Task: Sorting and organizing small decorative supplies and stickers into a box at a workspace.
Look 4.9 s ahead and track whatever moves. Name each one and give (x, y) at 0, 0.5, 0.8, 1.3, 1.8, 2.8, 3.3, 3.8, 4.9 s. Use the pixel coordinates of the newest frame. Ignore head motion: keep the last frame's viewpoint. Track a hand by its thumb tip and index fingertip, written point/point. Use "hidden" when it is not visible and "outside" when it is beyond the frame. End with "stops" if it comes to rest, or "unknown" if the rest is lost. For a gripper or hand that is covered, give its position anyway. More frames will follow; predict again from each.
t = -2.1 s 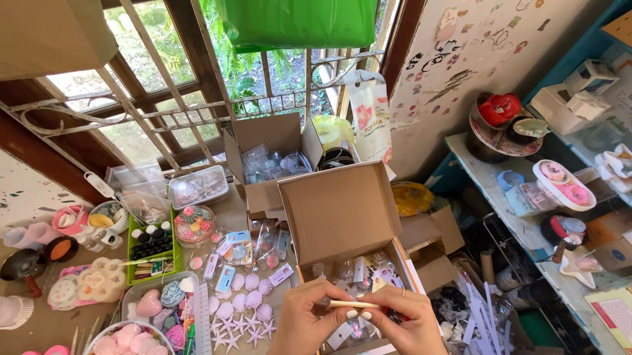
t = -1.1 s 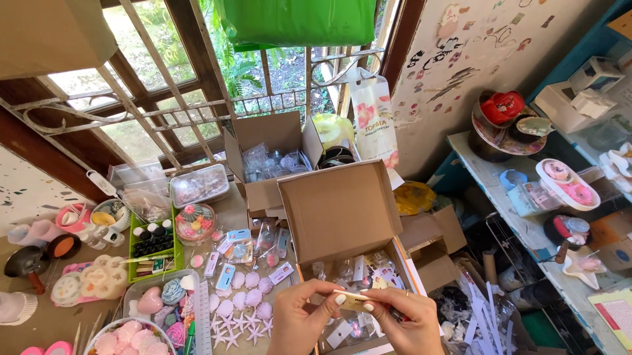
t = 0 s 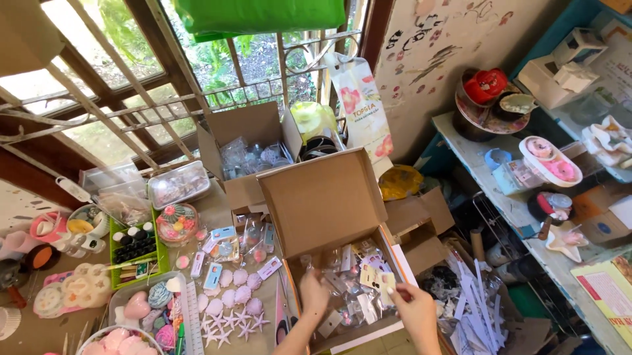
yellow header card: (387, 287) (379, 303) (381, 302) (370, 305) (354, 292) (347, 284) (337, 282) (298, 288) (319, 283)
clear bag with round blue-white ornament: hidden hidden hidden (331, 285) (326, 287) (319, 276) (311, 266) (274, 270) (292, 275)
small red stapler: hidden hidden hidden (387, 332) (380, 311) (373, 306) (365, 313) hidden (352, 281)
left hand: (325, 278)/(322, 271) (321, 302)/(317, 296) (323, 297)/(315, 290) (323, 280)/(315, 266) (326, 266)/(318, 248) (313, 256)/(321, 248) (339, 280)/(333, 267) (324, 275)/(320, 263) (333, 286)/(329, 275)
right hand: (390, 292)/(394, 287) (383, 307)/(384, 306) (384, 306)/(383, 305) (378, 304)/(375, 304) (368, 285)/(364, 285) (363, 279)/(361, 278) (359, 287)/(356, 285) unknown

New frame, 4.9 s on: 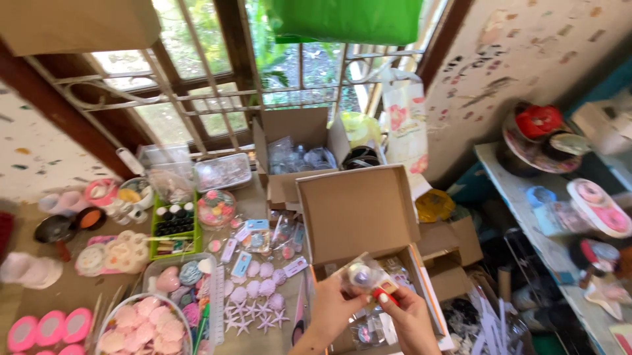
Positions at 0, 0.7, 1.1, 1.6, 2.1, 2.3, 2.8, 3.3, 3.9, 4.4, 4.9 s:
yellow header card: (383, 286) (264, 235) (251, 232) stops
yellow header card: (398, 295) (398, 295) (396, 290) (385, 285) (387, 291) (389, 298) (384, 296) (386, 296) (384, 300) (386, 294) (391, 291)
clear bag with round blue-white ornament: (360, 273) (248, 233) (265, 234) stops
small red stapler: (383, 297) (410, 340) (411, 337) (413, 332) (416, 325) (418, 321) (435, 319) (430, 323) (428, 326) (424, 312) (430, 324)
left hand: (366, 298)/(363, 286) (260, 246)/(249, 247) (268, 264)/(255, 261) (338, 278)/(346, 281) (378, 297)/(378, 290) (380, 300)/(376, 293) (375, 294)/(373, 280) (377, 296)/(376, 288) (384, 302)/(383, 294) (377, 285)/(374, 284) (384, 283)/(384, 281)
right hand: (381, 300)/(377, 290) (408, 322)/(408, 313) (393, 301)/(397, 289) (400, 297)/(398, 289) (400, 318)/(399, 283) (386, 309)/(394, 281) (395, 306)/(399, 282) (396, 306)/(398, 294) (393, 307)/(397, 299) (394, 298)/(397, 291) (393, 298)/(398, 291)

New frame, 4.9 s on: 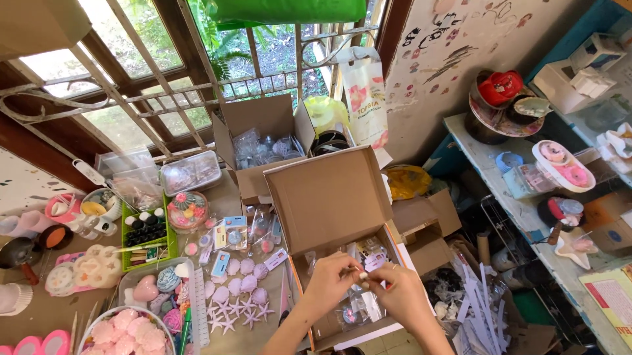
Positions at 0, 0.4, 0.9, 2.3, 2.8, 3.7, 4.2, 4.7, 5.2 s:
yellow header card: (361, 276) (392, 289) (400, 281) (409, 288) (418, 309) (388, 266) (372, 265) (369, 266) (364, 268)
clear bag with round lilac-white ornament: hidden hidden hidden hidden (314, 263) (345, 273) (339, 276) (335, 277) (335, 279)
small red stapler: (402, 303) (409, 308) (415, 314) (420, 317) (429, 344) (409, 292) (397, 291) (394, 290) (389, 292)
clear bag with pink ornament: hidden hidden (343, 285) (324, 285) (328, 310) stops
left hand: (356, 269)/(356, 267) (325, 307)/(320, 283) (335, 276)/(345, 289) (322, 286)/(318, 281) (335, 281)/(331, 275) (338, 281)/(333, 254) (331, 285)/(329, 255) (325, 286)/(325, 253) (326, 288)/(326, 254)
right hand: (365, 283)/(369, 275) (394, 295)/(394, 293) (409, 286)/(405, 282) (415, 292)/(414, 289) (425, 315)/(424, 311) (401, 265)/(394, 263) (383, 267)/(377, 263) (380, 267)/(373, 263) (374, 268)/(370, 265)

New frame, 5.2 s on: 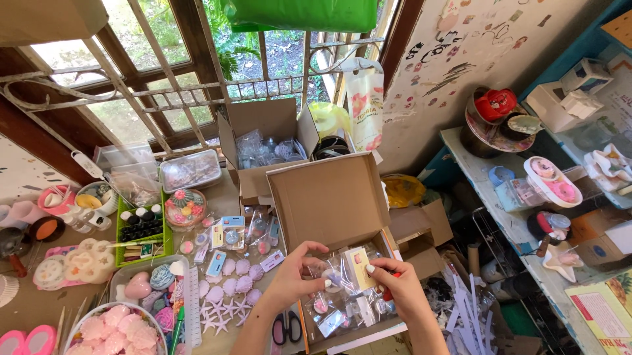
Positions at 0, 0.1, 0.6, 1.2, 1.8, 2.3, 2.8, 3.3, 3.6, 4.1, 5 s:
yellow header card: (361, 268) (362, 268) (360, 264) (338, 260) (348, 267) (347, 267) (351, 265) (290, 266) (286, 277) (318, 307) (246, 265)
clear bag with round lilac-white ornament: (334, 277) (334, 277) (333, 260) (309, 254) (320, 264) (318, 265) (322, 263) (269, 259) (269, 267) (307, 296) (229, 260)
small red stapler: (386, 293) (386, 293) (371, 298) (373, 273) (355, 279) (353, 280) (355, 276) (339, 294) (332, 301) (409, 292) (399, 297)
clear bag with pink ornament: (323, 311) (323, 311) (323, 311) (323, 311) (323, 311) (323, 311) (323, 311) (323, 311) (323, 304) (371, 304) (366, 309)
left hand: (325, 285)/(326, 253) (325, 285)/(326, 253) (336, 278)/(341, 258) (328, 278)/(325, 252) (332, 284)/(333, 272) (331, 285)/(332, 275) (333, 282)/(333, 269) (282, 275)/(278, 275) (280, 286)/(278, 282) (314, 297)/(318, 288) (240, 261)/(244, 248)
right hand: (372, 269)/(367, 267) (372, 269)/(367, 267) (370, 269)/(368, 264) (369, 283)/(368, 254) (351, 283)/(346, 269) (348, 283)/(344, 269) (346, 279)/(344, 270) (334, 312)/(336, 306) (334, 307)/(335, 300) (393, 296)/(394, 289) (386, 298)/(388, 292)

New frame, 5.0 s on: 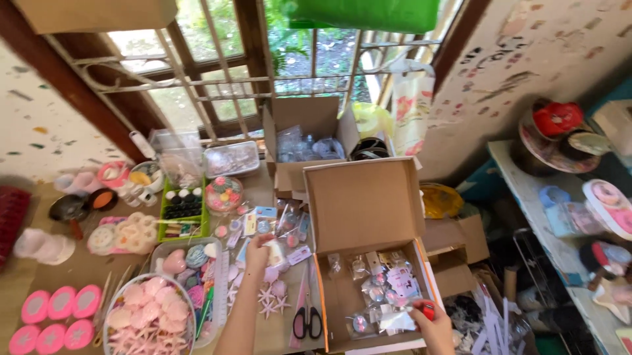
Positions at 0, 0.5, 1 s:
yellow header card: (275, 253) (254, 260) (254, 260)
clear bag with round lilac-white ornament: (260, 247) (264, 250) (270, 255)
small red stapler: (426, 311) (416, 306) (435, 273)
clear bag with pink ornament: (393, 318) (387, 303) (336, 268)
left hand: (269, 249)/(274, 237) (282, 256)/(281, 251) (319, 273)/(322, 271)
right hand: (412, 310)/(414, 304) (401, 318)/(400, 303) (419, 271)/(418, 273)

